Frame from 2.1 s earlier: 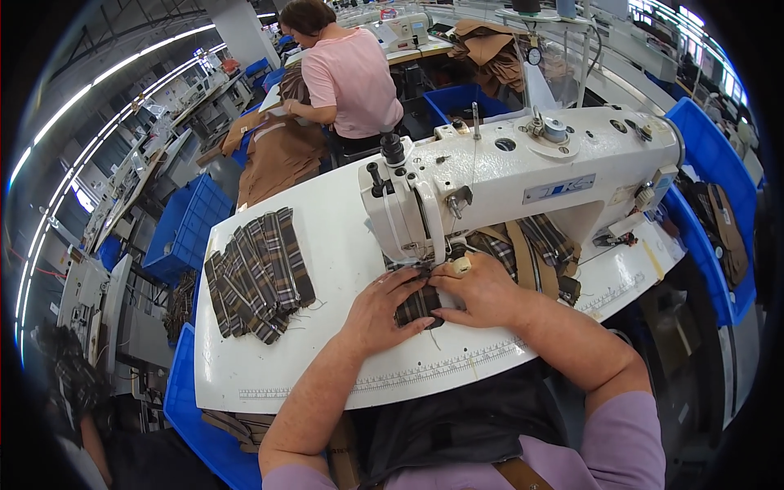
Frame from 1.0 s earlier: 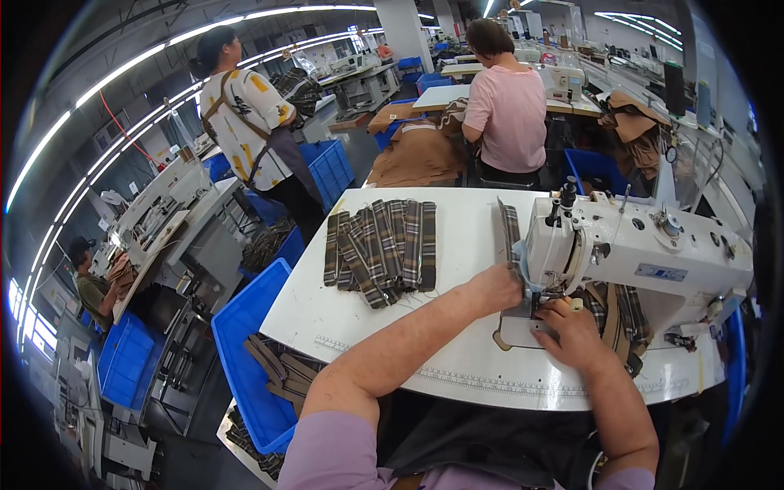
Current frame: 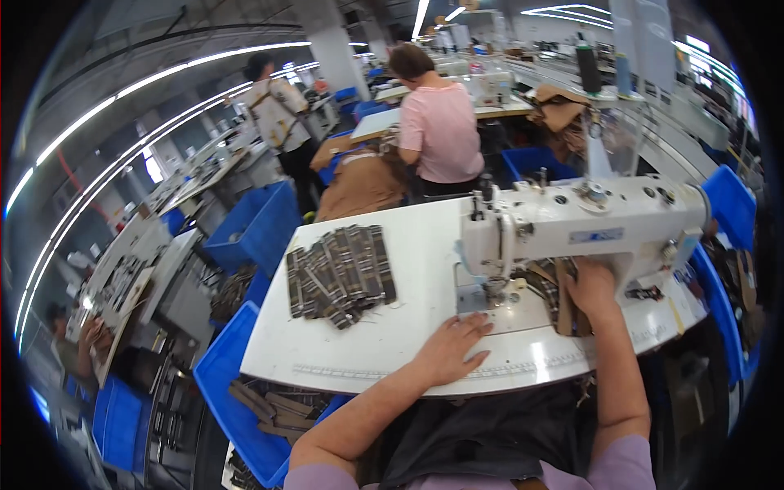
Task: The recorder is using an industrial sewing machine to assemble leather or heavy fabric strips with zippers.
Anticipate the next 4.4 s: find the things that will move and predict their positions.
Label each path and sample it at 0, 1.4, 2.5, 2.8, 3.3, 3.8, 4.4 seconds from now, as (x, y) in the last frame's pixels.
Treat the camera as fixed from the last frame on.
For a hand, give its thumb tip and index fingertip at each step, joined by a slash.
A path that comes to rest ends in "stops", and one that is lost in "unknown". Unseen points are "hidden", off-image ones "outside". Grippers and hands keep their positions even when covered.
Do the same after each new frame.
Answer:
plaid zipper strip: hidden (473, 367) (472, 367) (474, 361) (471, 336) (468, 310) (445, 255)
left hand: (483, 354)/(487, 326) (458, 345)/(468, 334) (474, 333)/(475, 302) (475, 334)/(474, 301) (477, 338)/(474, 306) (472, 329)/(474, 309) (473, 325)/(473, 298)
right hand: (565, 276)/(573, 268) (478, 379)/(485, 372) (487, 331)/(489, 313) stops

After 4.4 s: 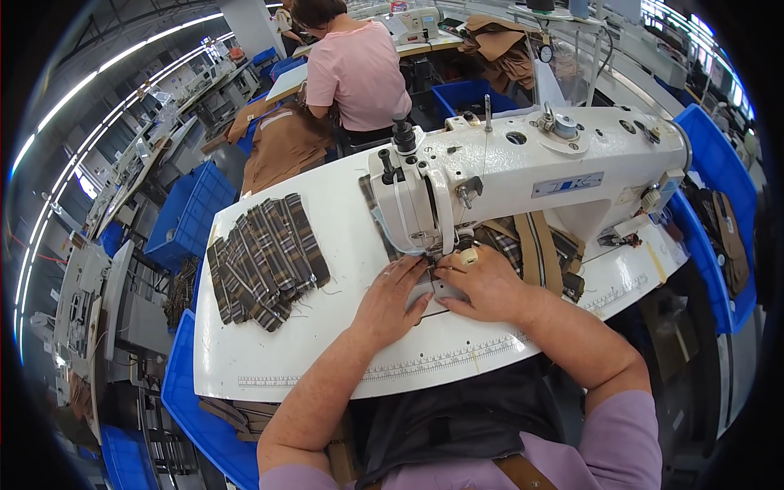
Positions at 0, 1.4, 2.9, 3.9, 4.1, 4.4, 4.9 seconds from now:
plaid zipper strip: (380, 218) (407, 367) (429, 329) (409, 265) (393, 245) (373, 216) (378, 214)
left hand: (427, 296)/(422, 264) (356, 365)/(376, 366) (441, 320)/(425, 271) (440, 312)/(426, 272) (441, 311)/(426, 267) (439, 306)/(418, 262) (403, 273)/(405, 250)

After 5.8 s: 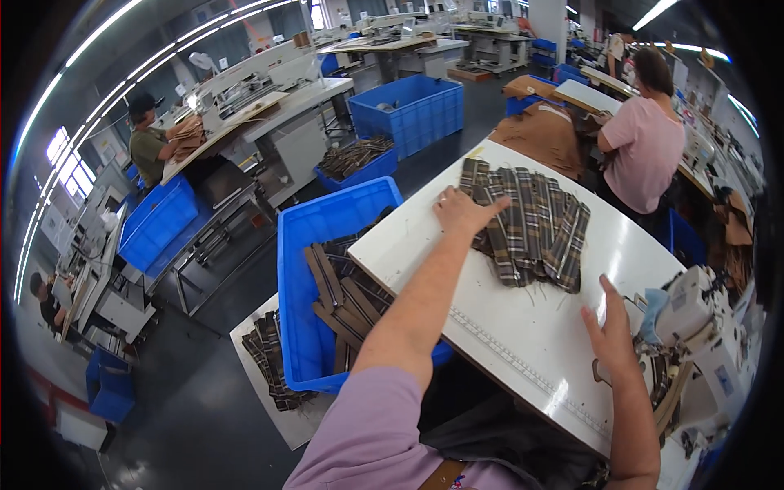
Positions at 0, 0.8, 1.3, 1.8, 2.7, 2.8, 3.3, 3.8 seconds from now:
stack of plaid zipper strips: (527, 225) (549, 230) (575, 186) (565, 203) (565, 203) (565, 204) (551, 214) (557, 209)
left hand: (509, 207)/(453, 193) (558, 247)/(556, 221) (568, 232)/(559, 204) (564, 235)/(546, 190) (559, 223)/(511, 171) (541, 208)/(505, 171) (522, 203)/(505, 170) (522, 186)/(526, 190)
right hand: (586, 311)/(604, 278) (571, 225)/(567, 234) (576, 224)/(598, 191) (565, 228)/(582, 204) (562, 237)/(572, 208) (560, 234)/(571, 210) (550, 240)/(559, 214) (567, 229)/(575, 208)

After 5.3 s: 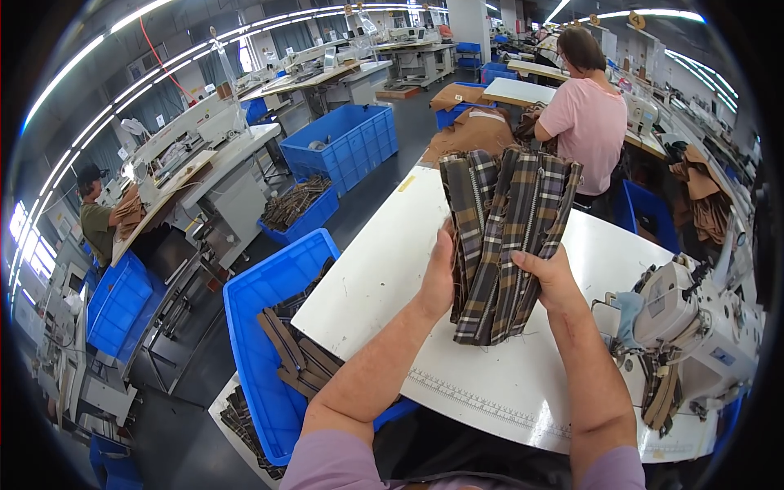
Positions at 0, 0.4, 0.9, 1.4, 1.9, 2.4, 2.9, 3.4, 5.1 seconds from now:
stack of plaid zipper strips: (506, 241) (503, 237) (508, 235) (498, 253) (496, 252) (497, 258) (498, 260) (499, 260) (187, 461)
left hand: (449, 228)/(471, 214) (506, 271)/(500, 237) (506, 291)/(505, 242) (495, 269)/(495, 248) (490, 266)/(490, 249) (497, 268)/(496, 252) (509, 280)/(503, 254) (503, 275)/(498, 252) (200, 457)/(189, 440)
right hand: (513, 255)/(514, 228) (508, 253)/(509, 228) (514, 243)/(516, 221) (522, 233)/(514, 223) (521, 232)/(527, 219) (524, 231)/(542, 221) (514, 236)/(536, 219) (523, 230)/(519, 233) (549, 282)/(547, 263)

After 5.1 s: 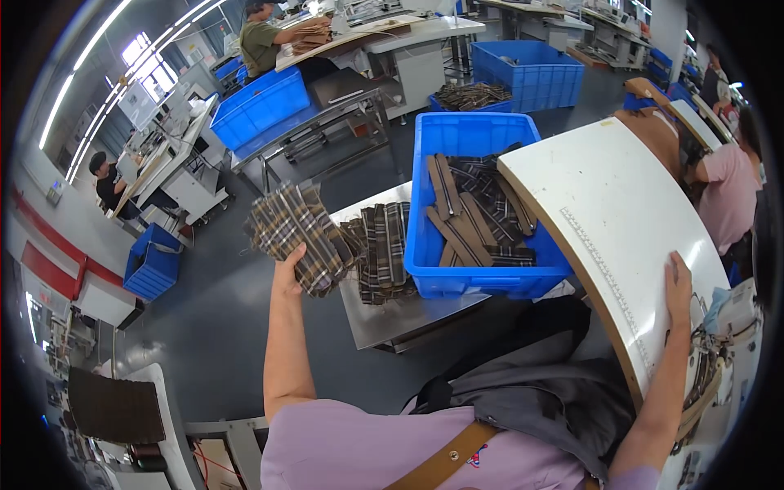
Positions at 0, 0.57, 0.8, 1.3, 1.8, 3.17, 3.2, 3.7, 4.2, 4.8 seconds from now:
stack of plaid zipper strips: (303, 238) (379, 244) (376, 246) (371, 226) stops
bunch of tan zipper strips: (456, 220) (456, 220) (456, 220) (456, 220) (456, 220) (450, 223) (439, 226) (437, 234) (447, 236) (437, 174)
left hand: (307, 247)/(301, 229) (385, 259)/(375, 246) (379, 255)/(354, 245) (385, 199)/(369, 190) (614, 237)/(619, 228) (450, 203)/(436, 206) (441, 208)/(425, 212) (451, 241)/(421, 231) (463, 241)/(450, 236) (456, 175)/(459, 164)
right hand: (667, 265)/(672, 250) (673, 276)/(676, 264) (672, 279)/(675, 265) (663, 279)/(668, 262) (630, 322)/(645, 298) (641, 362)/(655, 334) (626, 349)/(639, 319) (571, 244)/(576, 215) stops

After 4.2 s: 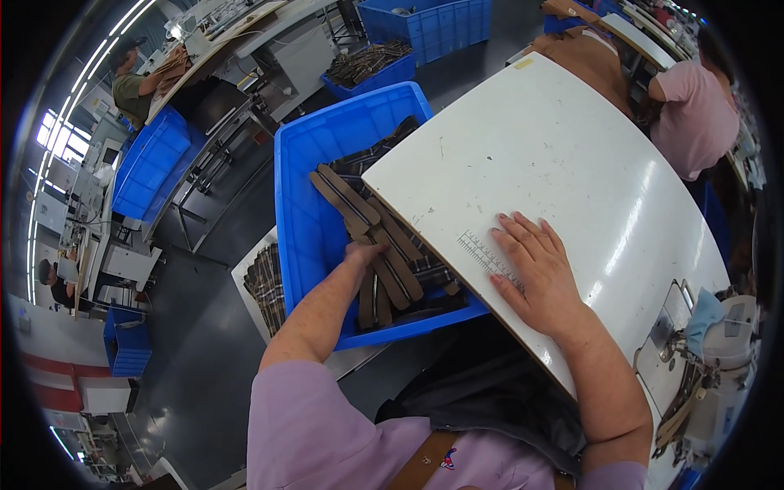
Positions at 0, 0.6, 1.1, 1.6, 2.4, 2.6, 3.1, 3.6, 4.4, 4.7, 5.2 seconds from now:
bunch of tan zipper strips: (374, 239) (328, 192) (356, 184) (356, 184) (370, 198) (375, 199) (352, 200) (403, 250) (394, 178) (384, 175) (406, 157)
left hand: (389, 246)/(374, 242) (334, 207)/(337, 189) (421, 281)/(419, 254) (401, 252)/(391, 237) (359, 190)/(360, 177) (362, 202)/(364, 184) (372, 194)/(374, 195) (444, 219)/(454, 204) (373, 179)/(367, 163) (368, 194)/(362, 181) (399, 173)/(388, 160)

